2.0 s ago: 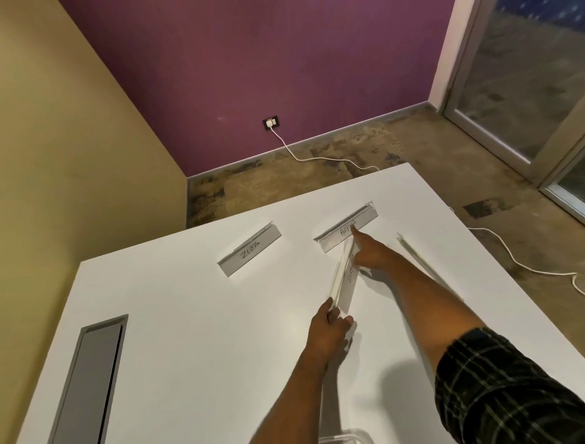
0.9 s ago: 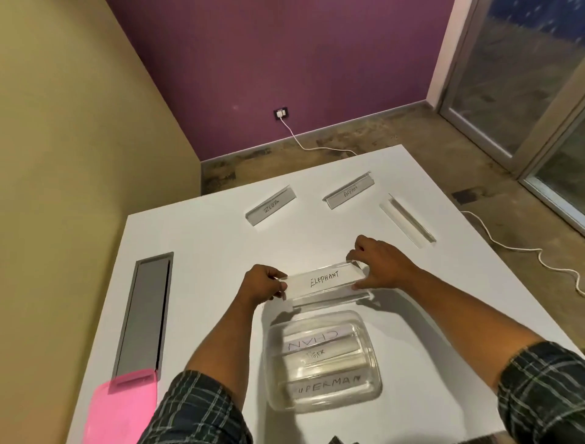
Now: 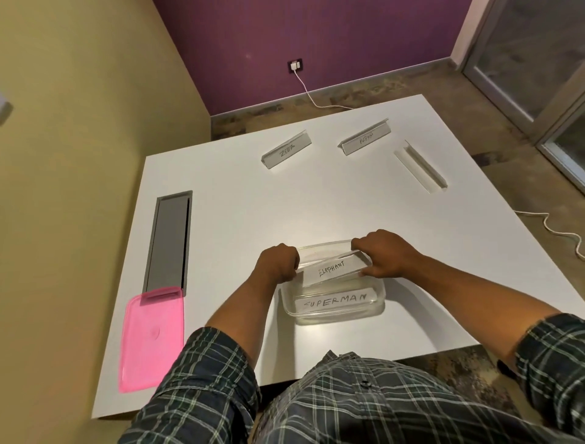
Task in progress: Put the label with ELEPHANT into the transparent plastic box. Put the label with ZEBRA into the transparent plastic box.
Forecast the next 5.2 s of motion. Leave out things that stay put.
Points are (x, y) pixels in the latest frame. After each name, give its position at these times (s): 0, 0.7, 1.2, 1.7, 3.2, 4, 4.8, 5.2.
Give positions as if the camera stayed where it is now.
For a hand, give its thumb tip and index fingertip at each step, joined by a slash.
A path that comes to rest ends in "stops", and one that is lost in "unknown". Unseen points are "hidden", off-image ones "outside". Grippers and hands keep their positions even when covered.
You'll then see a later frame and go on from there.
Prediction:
ZEBRA name label: (287, 150) (287, 150) (287, 150) (287, 150) (287, 150) (284, 160) (308, 206) (319, 252)
left hand: (288, 272)/(293, 271) (283, 271)/(288, 270) (279, 275)/(288, 274) (286, 278)/(288, 276) (277, 168)/(255, 159) (269, 166)/(256, 160) (281, 214)/(263, 209) (281, 264)/(283, 262)
right hand: (360, 275)/(357, 252) (362, 260)/(350, 254) (360, 262)/(351, 257) (355, 266)/(345, 256) (297, 159)/(309, 139) (304, 156)/(305, 140) (338, 203)/(331, 181) (352, 255)/(342, 230)

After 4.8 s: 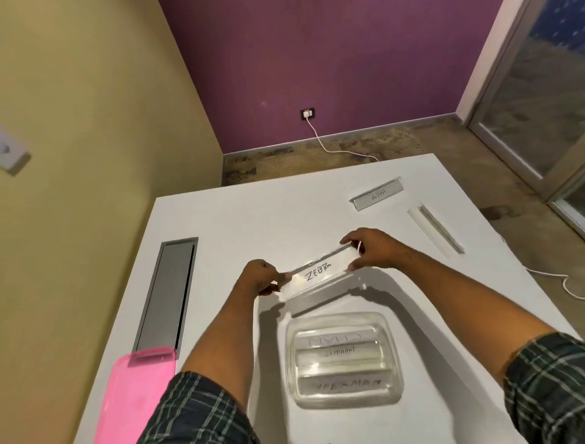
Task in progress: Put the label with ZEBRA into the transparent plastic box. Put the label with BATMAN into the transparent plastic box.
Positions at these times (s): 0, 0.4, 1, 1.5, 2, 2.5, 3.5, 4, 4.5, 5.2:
ZEBRA name label: (319, 272) (330, 328) (341, 369) (342, 374) (341, 377) stops
BATMAN name label: (437, 230) (437, 230) (437, 230) (437, 230) (437, 230) (437, 230) (438, 226) (420, 225) (393, 244) (353, 320)
left hand: (290, 279)/(272, 274) (288, 342)/(290, 337) (301, 382)/(302, 367) (301, 366)/(307, 355) (300, 373)/(306, 356) (360, 328)/(346, 334) (460, 263)/(444, 245) (440, 241)/(415, 238) (392, 260)/(381, 256) (323, 311)/(335, 312)
right hand: (352, 272)/(345, 246) (368, 337)/(357, 305) (385, 385)/(380, 354) (378, 369)/(366, 346) (370, 367)/(365, 357) (378, 323)/(375, 320) (458, 251)/(463, 243) (444, 248)/(444, 253) (399, 280)/(403, 277) (383, 328)/(370, 290)

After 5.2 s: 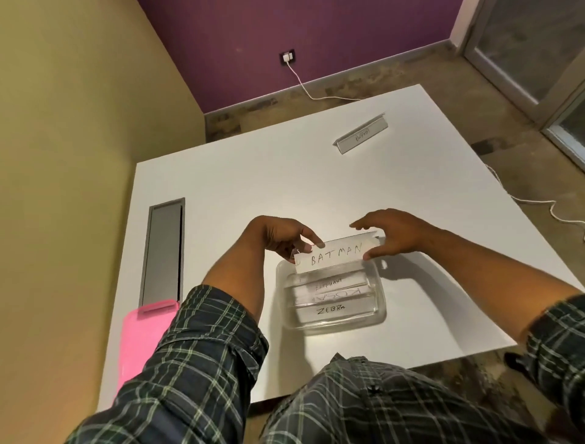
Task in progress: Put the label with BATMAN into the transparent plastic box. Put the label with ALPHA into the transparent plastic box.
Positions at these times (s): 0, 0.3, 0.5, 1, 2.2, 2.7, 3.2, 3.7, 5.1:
BATMAN name label: (336, 254) (325, 279) (324, 296) (331, 305) stops
ALPHA name label: (361, 135) (361, 135) (361, 135) (361, 135) (361, 135) (361, 135) (361, 135) (358, 137) (327, 254)
left hand: (307, 248)/(320, 249) (291, 276)/(308, 272) (290, 294)/(301, 288) (299, 309)/(294, 298) (330, 205)/(315, 215) (345, 171)/(332, 170) (355, 149)/(331, 140) (351, 145)/(339, 140) (287, 267)/(284, 262)
right hand: (365, 257)/(353, 226) (359, 291)/(343, 263) (360, 304)/(345, 279) (366, 307)/(357, 289) (368, 201)/(363, 195) (379, 163)/(390, 143) (374, 137)/(396, 112) (375, 136)/(383, 115) (363, 261)/(357, 235)

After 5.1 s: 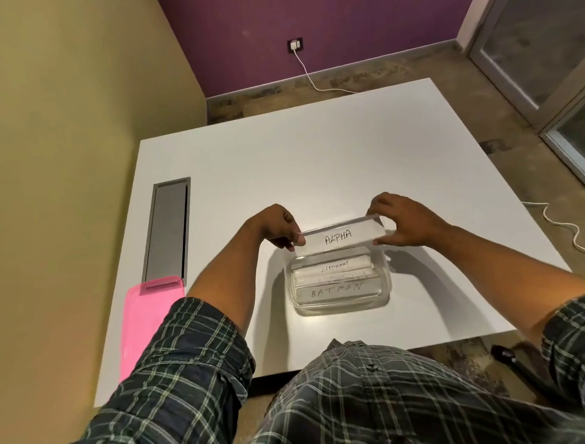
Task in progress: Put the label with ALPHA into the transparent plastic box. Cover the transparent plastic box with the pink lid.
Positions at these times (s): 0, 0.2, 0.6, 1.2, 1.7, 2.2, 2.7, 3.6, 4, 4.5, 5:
ALPHA name label: (338, 236) (341, 250) (337, 260) (336, 263) stops
pink plastic lid: (148, 320) (148, 320) (148, 320) (148, 320) (148, 320) (148, 320) (148, 320) (176, 317) (174, 322) (179, 323) (186, 259)
left hand: (302, 243)/(297, 240) (298, 255)/(296, 252) (300, 261)/(302, 253) (292, 255)/(297, 255) (302, 257)/(301, 255) (272, 249)/(261, 234) (202, 292)/(168, 273) (173, 334)/(116, 329) (186, 332)/(127, 322) (190, 337)/(124, 322) (163, 269)/(126, 285)
right hand: (377, 243)/(372, 217) (378, 256)/(374, 234) (376, 261)/(369, 241) (379, 249)/(365, 243) (370, 256)/(365, 248) (323, 235)/(319, 211) (257, 249)/(247, 220) (169, 302)/(166, 282) (170, 288)/(171, 279) (183, 279)/(187, 283) (210, 226)/(212, 231)

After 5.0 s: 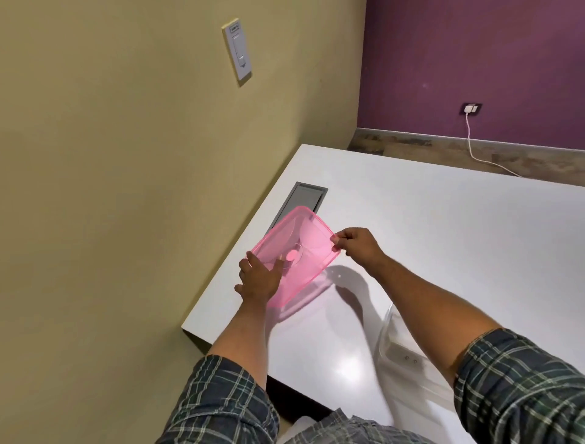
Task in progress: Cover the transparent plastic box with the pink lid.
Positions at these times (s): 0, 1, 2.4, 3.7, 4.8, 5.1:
pink plastic lid: (292, 256) (432, 292) (444, 346) (446, 337) stops
left hand: (284, 257)/(249, 254) (374, 285)/(370, 287) (381, 337)/(383, 338) (385, 344)/(390, 283) (390, 315)/(406, 285) (393, 310)/(407, 284)
right hand: (338, 241)/(337, 246) (524, 315)/(509, 294) (496, 331)/(510, 343) (509, 332)/(510, 328) (508, 383)/(523, 375) (511, 401)/(513, 381)

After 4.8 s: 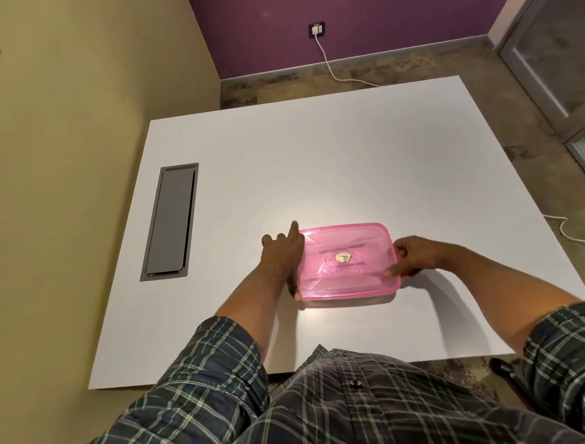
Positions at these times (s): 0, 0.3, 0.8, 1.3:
left hand: (288, 268)/(293, 233) (289, 262)/(293, 232) (288, 274)/(291, 235) (295, 293)/(291, 227)
right hand: (388, 278)/(397, 265) (393, 290)/(393, 273) (391, 288)/(389, 268) (389, 289)/(380, 249)

